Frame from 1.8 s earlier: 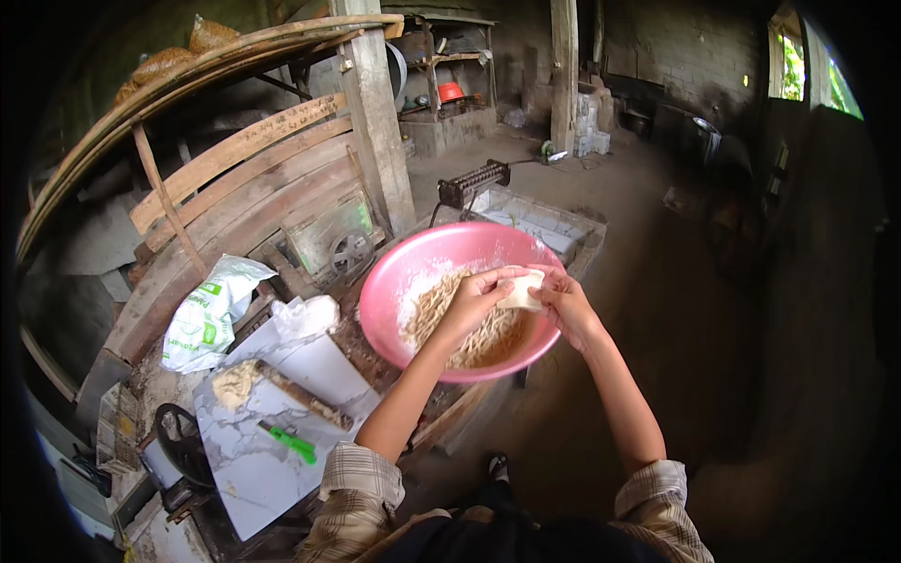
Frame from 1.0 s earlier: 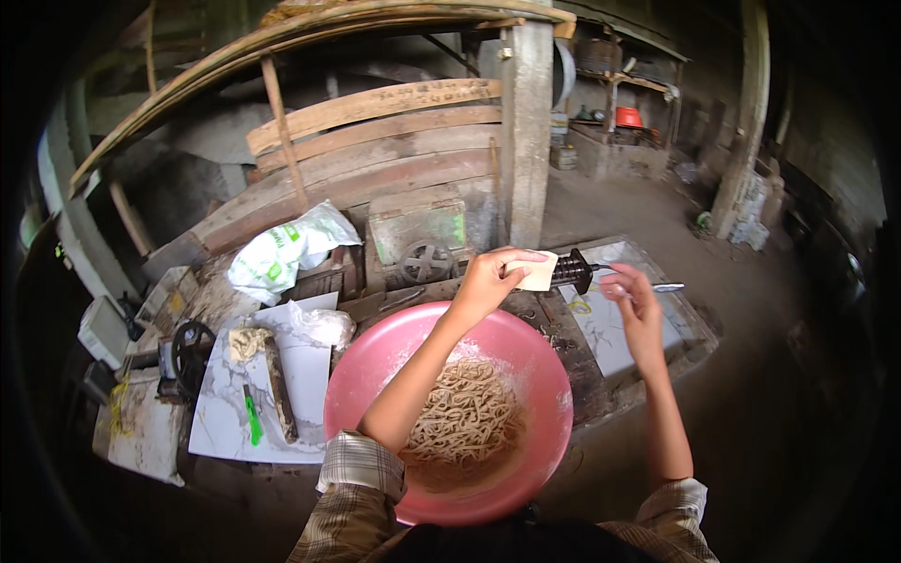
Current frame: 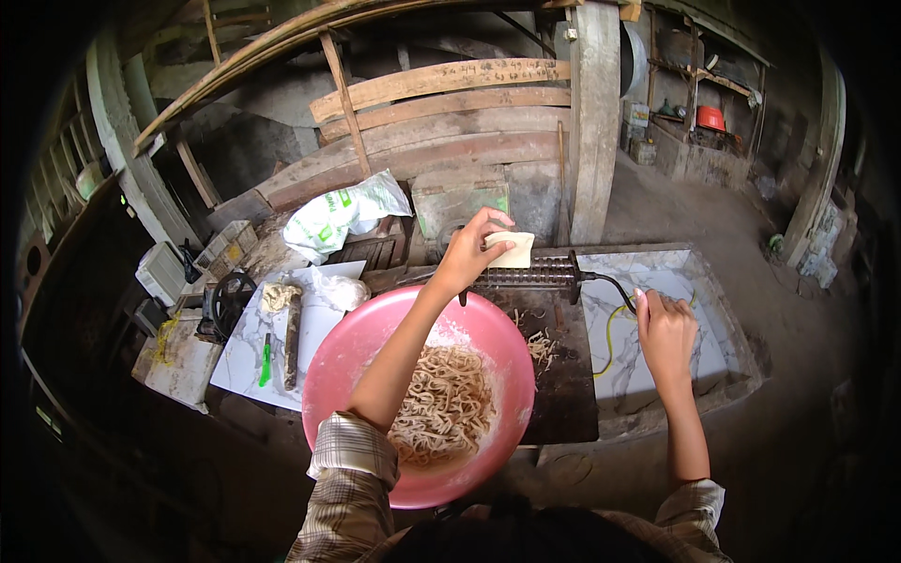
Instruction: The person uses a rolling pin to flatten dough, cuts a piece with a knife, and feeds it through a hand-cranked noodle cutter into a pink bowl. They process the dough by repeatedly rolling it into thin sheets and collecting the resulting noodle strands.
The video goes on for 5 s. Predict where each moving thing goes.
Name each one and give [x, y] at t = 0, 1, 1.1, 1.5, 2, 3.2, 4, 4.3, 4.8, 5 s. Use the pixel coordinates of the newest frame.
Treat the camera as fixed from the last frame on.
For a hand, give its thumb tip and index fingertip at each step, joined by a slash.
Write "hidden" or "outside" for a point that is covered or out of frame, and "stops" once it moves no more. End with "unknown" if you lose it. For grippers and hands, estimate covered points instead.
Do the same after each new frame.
flat dough sheet cut into noodle strands: [510, 251] [520, 258] [514, 258] [514, 261] [508, 270] [516, 303] [435, 348] [393, 335] [411, 331] [435, 338]
metal crank handle of the noodle cutter: [635, 308] [614, 285] [611, 305] [631, 323] [646, 241] [645, 325] [649, 318] stops
left hand: [509, 246]/[509, 221] [501, 314]/[516, 307] [495, 306]/[507, 296] [485, 281]/[508, 271] [483, 279]/[501, 268] [489, 288]/[503, 277] [415, 332]/[438, 331] [396, 340]/[400, 324] [401, 322]/[401, 318] [416, 335]/[414, 325]
right hand: [640, 294]/[648, 309] [615, 278]/[616, 299] [612, 303]/[615, 322] [637, 319]/[643, 340] [654, 202]/[660, 224] [654, 312]/[657, 336] [462, 346]/[438, 357] [411, 339]/[406, 343] [423, 323]/[427, 322] [445, 336]/[451, 335]

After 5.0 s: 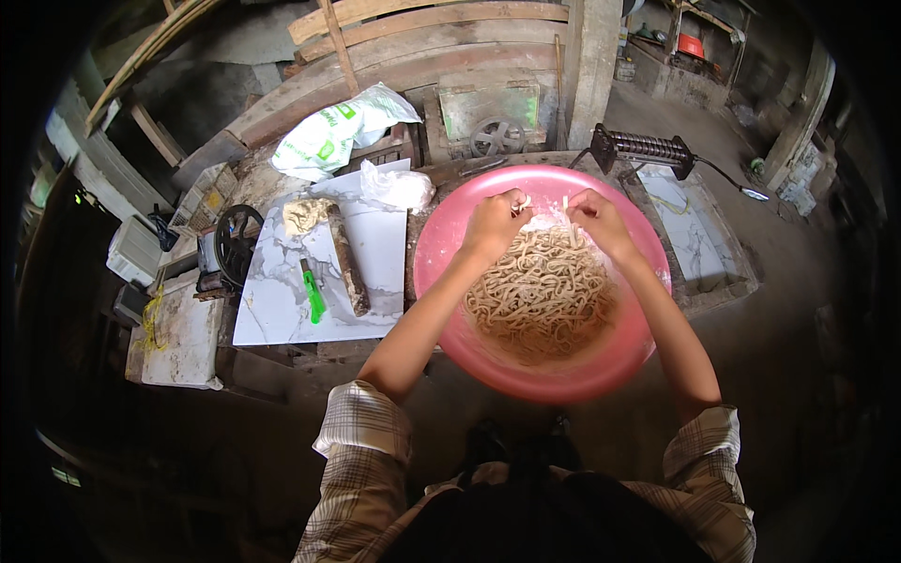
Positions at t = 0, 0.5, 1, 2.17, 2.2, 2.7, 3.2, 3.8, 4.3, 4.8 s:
large lump of dough: [306, 215] [306, 215] [306, 215] [306, 215] [306, 215] [306, 215] [331, 227] [323, 226] [331, 217] [317, 217]
left hand: [533, 213]/[521, 205] [544, 264]/[536, 258] [405, 440]/[413, 437] [323, 433]/[332, 435] [316, 428]/[324, 431] [249, 250]/[253, 252] [323, 232]/[320, 215] [316, 230]/[310, 213] [330, 214]/[325, 203] [309, 210]/[308, 203]
right hand: [567, 210]/[569, 210] [580, 256]/[579, 250] [703, 339]/[691, 348] [360, 407]/[361, 411] [349, 402]/[351, 407] [297, 215]/[298, 206] [313, 217]/[326, 209] [323, 182]/[332, 197] [345, 181]/[336, 189] [338, 182]/[327, 186]

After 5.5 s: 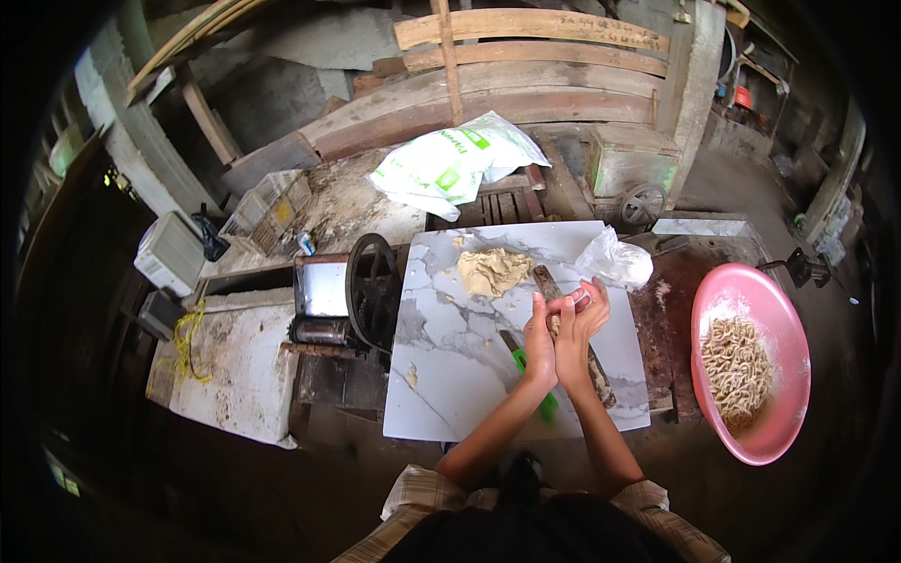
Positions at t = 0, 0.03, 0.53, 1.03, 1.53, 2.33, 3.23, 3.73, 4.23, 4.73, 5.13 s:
small ball of dough: hidden hidden hidden [499, 345] [496, 348] [490, 354] [495, 346] [515, 331] [504, 365] [481, 367] [463, 369]
left hand: [528, 294]/[568, 297] [530, 297]/[570, 303] [505, 307]/[544, 304] [405, 332]/[434, 306] [473, 355]/[487, 345] [424, 328]/[459, 316] [477, 310]/[495, 322] [420, 321]/[481, 313] [410, 324]/[450, 308] [473, 318]/[489, 297] [443, 312]/[474, 301]
right hand: [567, 300]/[577, 285] [570, 301]/[582, 285] [527, 326]/[528, 302] [520, 301]/[508, 335] [496, 346]/[508, 323] [475, 337]/[472, 326] [552, 326]/[549, 309] [506, 319]/[500, 309] [529, 316]/[513, 348] [491, 343]/[491, 310] [450, 365]/[458, 327]

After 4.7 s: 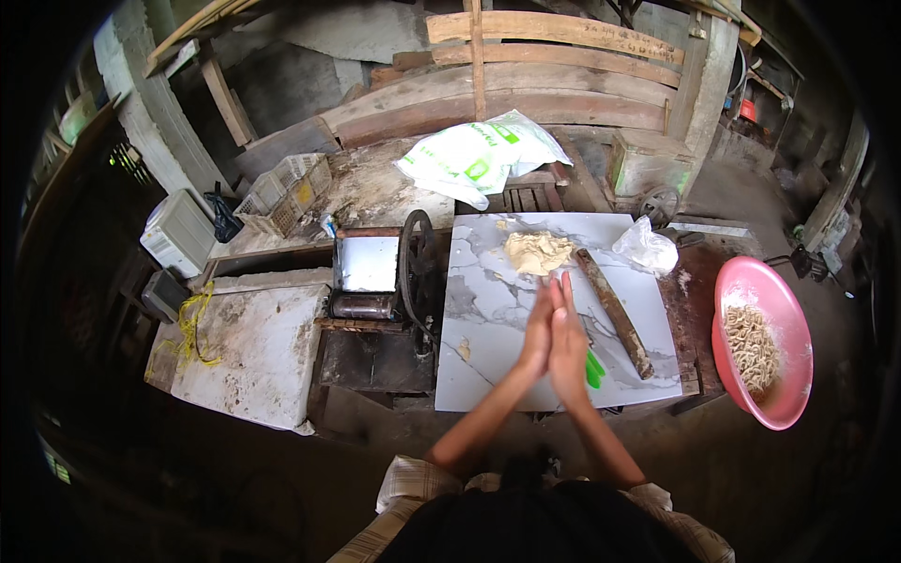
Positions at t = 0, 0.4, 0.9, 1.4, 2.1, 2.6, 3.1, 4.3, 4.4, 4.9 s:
small ball of dough: [551, 331] [533, 334] [534, 326] [546, 321] [531, 355] hidden hidden [533, 345] stops
green utility knife: [593, 365] [593, 365] [593, 365] [593, 365] [593, 365] [593, 365] [593, 365] [660, 296] [657, 296] [650, 302]
left hand: [544, 286]/[550, 271] [515, 280]/[535, 275] [498, 282]/[531, 276] [523, 293]/[543, 276] [489, 330]/[491, 321] [526, 381]/[535, 345] [535, 380]/[539, 341] [633, 308]/[642, 296] [632, 308]/[640, 297] [570, 285]/[570, 288]
right hand: [566, 306]/[560, 279] [528, 326]/[536, 290] [549, 299]/[521, 279] [537, 288]/[528, 265] [526, 356]/[529, 341] [543, 376]/[547, 344] [542, 369]/[547, 338] [638, 317]/[646, 305] [636, 317]/[645, 304] [593, 318]/[608, 297]

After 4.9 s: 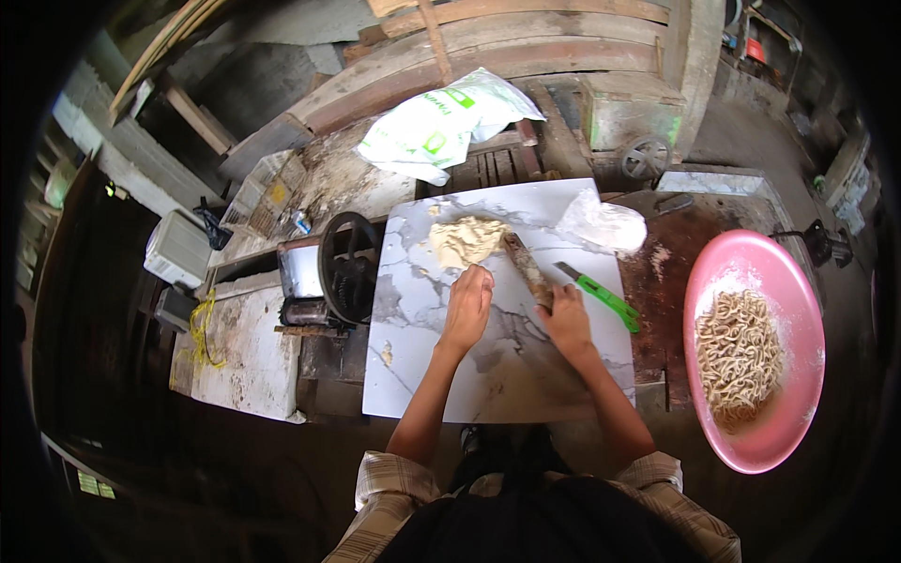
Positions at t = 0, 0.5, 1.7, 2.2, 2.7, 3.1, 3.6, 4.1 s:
wooden rolling pin: [545, 293] [444, 336] [473, 341] [469, 338] [467, 339] [458, 360] [454, 372] [454, 369]
left hand: [487, 283]/[490, 285] [428, 303]/[437, 303] unknown
right hand: [537, 310]/[556, 284] [479, 365]/[492, 339] [476, 306]/[498, 287] [471, 305]/[495, 290] [471, 304]/[497, 282] [460, 346]/[485, 321] [455, 361]/[480, 337] [453, 352]/[482, 329]

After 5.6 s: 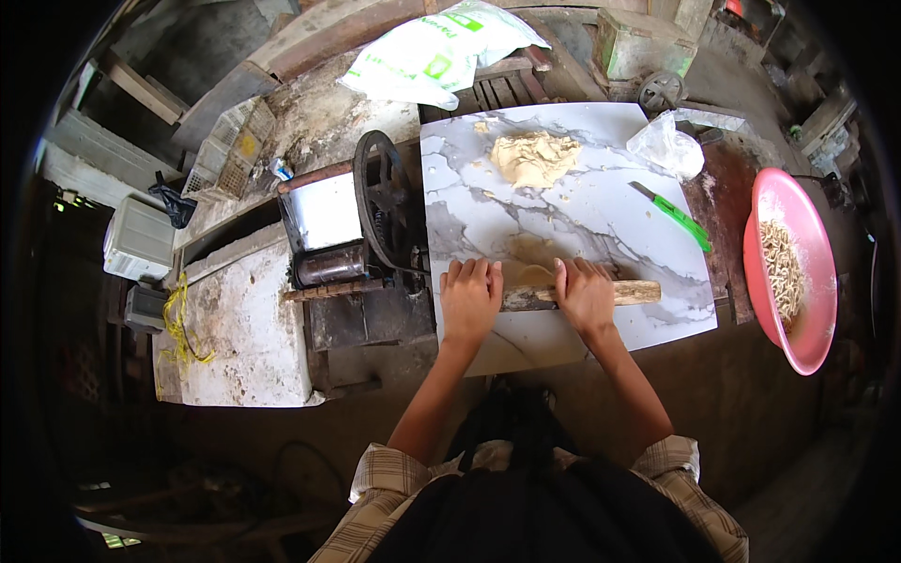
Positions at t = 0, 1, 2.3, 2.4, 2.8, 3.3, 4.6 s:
wooden rolling pin: [555, 297] [559, 274] [570, 293] [572, 294] [572, 275] [573, 264] [570, 304]
left hand: [494, 264]/[487, 277] [506, 210]/[494, 219] [518, 265]/[512, 258] [524, 260]/[510, 247] [518, 214]/[482, 189] [506, 213]/[474, 192] [508, 260]/[478, 234]
right hand: [559, 265]/[566, 274] [549, 218]/[575, 192] [585, 271]/[589, 276] [581, 272]/[586, 274] [550, 232]/[569, 209] [543, 223]/[553, 196] [557, 282]/[566, 252]

